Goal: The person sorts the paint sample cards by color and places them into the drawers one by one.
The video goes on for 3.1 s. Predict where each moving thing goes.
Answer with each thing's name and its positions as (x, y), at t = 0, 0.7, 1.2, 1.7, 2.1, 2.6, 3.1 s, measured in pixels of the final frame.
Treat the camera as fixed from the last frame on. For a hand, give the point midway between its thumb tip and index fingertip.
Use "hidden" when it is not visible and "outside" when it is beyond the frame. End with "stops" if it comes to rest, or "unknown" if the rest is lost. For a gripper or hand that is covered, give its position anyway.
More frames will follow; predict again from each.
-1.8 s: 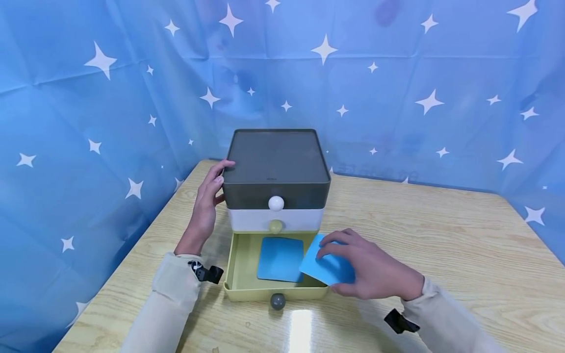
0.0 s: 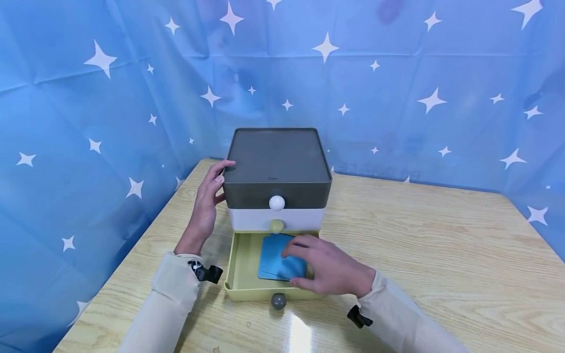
light green drawer with gray knob: (276, 268) (276, 268) (277, 268) (277, 266) (277, 258) (277, 249) (276, 242)
right hand: (294, 271) (281, 307) (293, 307) (289, 301) (289, 288) (287, 264) (284, 251)

